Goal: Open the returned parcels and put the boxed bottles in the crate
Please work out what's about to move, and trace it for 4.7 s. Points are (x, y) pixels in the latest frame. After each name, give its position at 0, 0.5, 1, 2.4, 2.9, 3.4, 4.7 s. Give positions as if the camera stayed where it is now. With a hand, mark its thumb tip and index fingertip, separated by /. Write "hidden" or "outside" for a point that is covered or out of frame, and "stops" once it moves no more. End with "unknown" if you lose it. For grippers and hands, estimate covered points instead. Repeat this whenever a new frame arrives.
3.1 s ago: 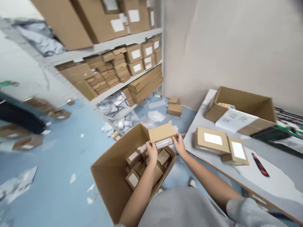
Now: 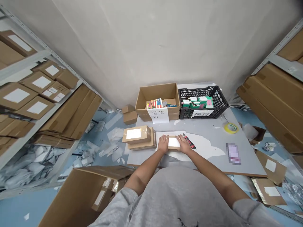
left hand: (168, 150)/(168, 135) (169, 152)/(167, 136) (168, 149)/(167, 134) (167, 142)/(164, 140) (170, 147)/(163, 140) (164, 140)/(161, 139) (170, 152)/(163, 140)
right hand: (178, 151)/(175, 137) (178, 151)/(174, 136) (188, 142)/(188, 139) (181, 141)/(186, 140) (181, 142)/(186, 142) (181, 139)/(185, 139) (182, 145)/(185, 144)

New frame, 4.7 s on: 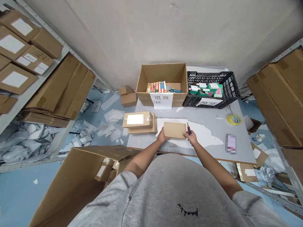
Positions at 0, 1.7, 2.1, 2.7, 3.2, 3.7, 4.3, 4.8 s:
red and black utility knife: (189, 130) (172, 127) (173, 126) (176, 126) (189, 129) (184, 128) (188, 129) (195, 133)
left hand: (171, 139)/(165, 127) (171, 129)/(164, 126) stops
right hand: (184, 134)/(187, 133) (169, 127)/(168, 125) (172, 127)/(170, 126) (176, 129)/(173, 126) (191, 132)/(187, 129) (183, 129)/(180, 127) (189, 131)/(184, 128) (193, 130)/(192, 130)

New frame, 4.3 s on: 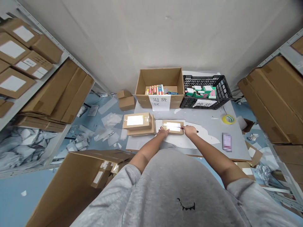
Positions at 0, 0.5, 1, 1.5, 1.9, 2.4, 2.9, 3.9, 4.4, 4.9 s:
red and black utility knife: (186, 129) (193, 132) (187, 128) (185, 134) (182, 133) (182, 134) (182, 134) (189, 137) (185, 124) (187, 127)
left hand: (169, 129)/(162, 129) (170, 131)/(164, 131) (179, 129)/(177, 121) (179, 127)/(176, 121) (179, 127)/(179, 122) (176, 126)/(180, 123) (179, 127)/(180, 122) (178, 124)/(180, 120) (179, 132)/(178, 124) (182, 130)/(178, 125)
right hand: (186, 131)/(182, 128) (191, 130)/(190, 129) (181, 128)/(186, 128) (186, 130)/(185, 131) (183, 128)/(182, 131) (182, 128)/(181, 131) (182, 129)/(181, 131) (187, 132)/(187, 134) (179, 123)/(183, 123) (184, 123)/(184, 122)

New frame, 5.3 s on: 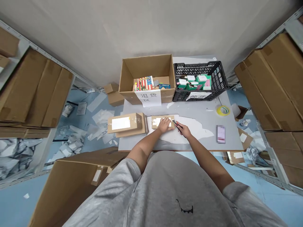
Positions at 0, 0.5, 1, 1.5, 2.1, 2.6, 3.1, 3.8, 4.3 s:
small taped cardboard parcel with white label: (163, 122) (163, 123) (163, 123) (163, 122) (163, 122) (163, 122) (163, 127) stops
red and black utility knife: (179, 127) (180, 130) (179, 134) (179, 126) (180, 127) (182, 130) (181, 130) (179, 130) (178, 126)
left hand: (174, 128)/(170, 123) (174, 128)/(171, 124) (174, 128)/(172, 124) (174, 125)/(172, 122) (174, 125)/(172, 122) (168, 128)/(164, 114) (165, 121)/(157, 114) (166, 127)/(155, 122) (167, 126)/(164, 120)
right hand: (177, 126)/(176, 122) (177, 128)/(177, 124) (176, 129)/(176, 126) (178, 125)/(177, 122) (177, 126)/(176, 123) (180, 128)/(180, 127) unknown

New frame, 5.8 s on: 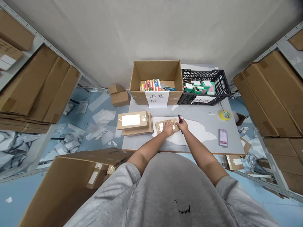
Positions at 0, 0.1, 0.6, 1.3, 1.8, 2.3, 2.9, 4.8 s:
red and black utility knife: (181, 122) (182, 124) (183, 129) (184, 129) (189, 130) (185, 126) (185, 126) (186, 120)
left hand: (175, 132)/(173, 125) (175, 131)/(173, 125) (178, 133)/(175, 126) (178, 132)/(176, 127) (167, 134)/(167, 122) (167, 132)/(168, 122) (168, 124)/(167, 126) (170, 127)/(159, 119)
right hand: (176, 123)/(179, 122) (179, 123)/(180, 121) (181, 130)/(180, 124) (182, 132)/(181, 126) (186, 132)/(188, 126) (178, 131)/(180, 123) (176, 139)/(180, 127) (183, 123)/(184, 118)

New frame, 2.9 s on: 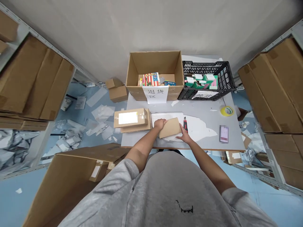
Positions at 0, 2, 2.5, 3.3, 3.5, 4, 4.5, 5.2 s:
small taped cardboard parcel with white label: (169, 128) (171, 121) stops
red and black utility knife: (185, 124) (185, 117) (168, 123) (168, 122) (171, 122) (188, 122) (187, 128) (188, 128)
left hand: (167, 121)/(166, 122) (169, 123)/(158, 116) (165, 123)/(160, 123) stops
right hand: (176, 136)/(179, 123) (183, 120)/(184, 115) (167, 123)/(164, 120) (169, 122)/(167, 120) (172, 122)/(170, 120) (190, 123)/(185, 121) (186, 123)/(186, 123) (185, 122)/(185, 124)

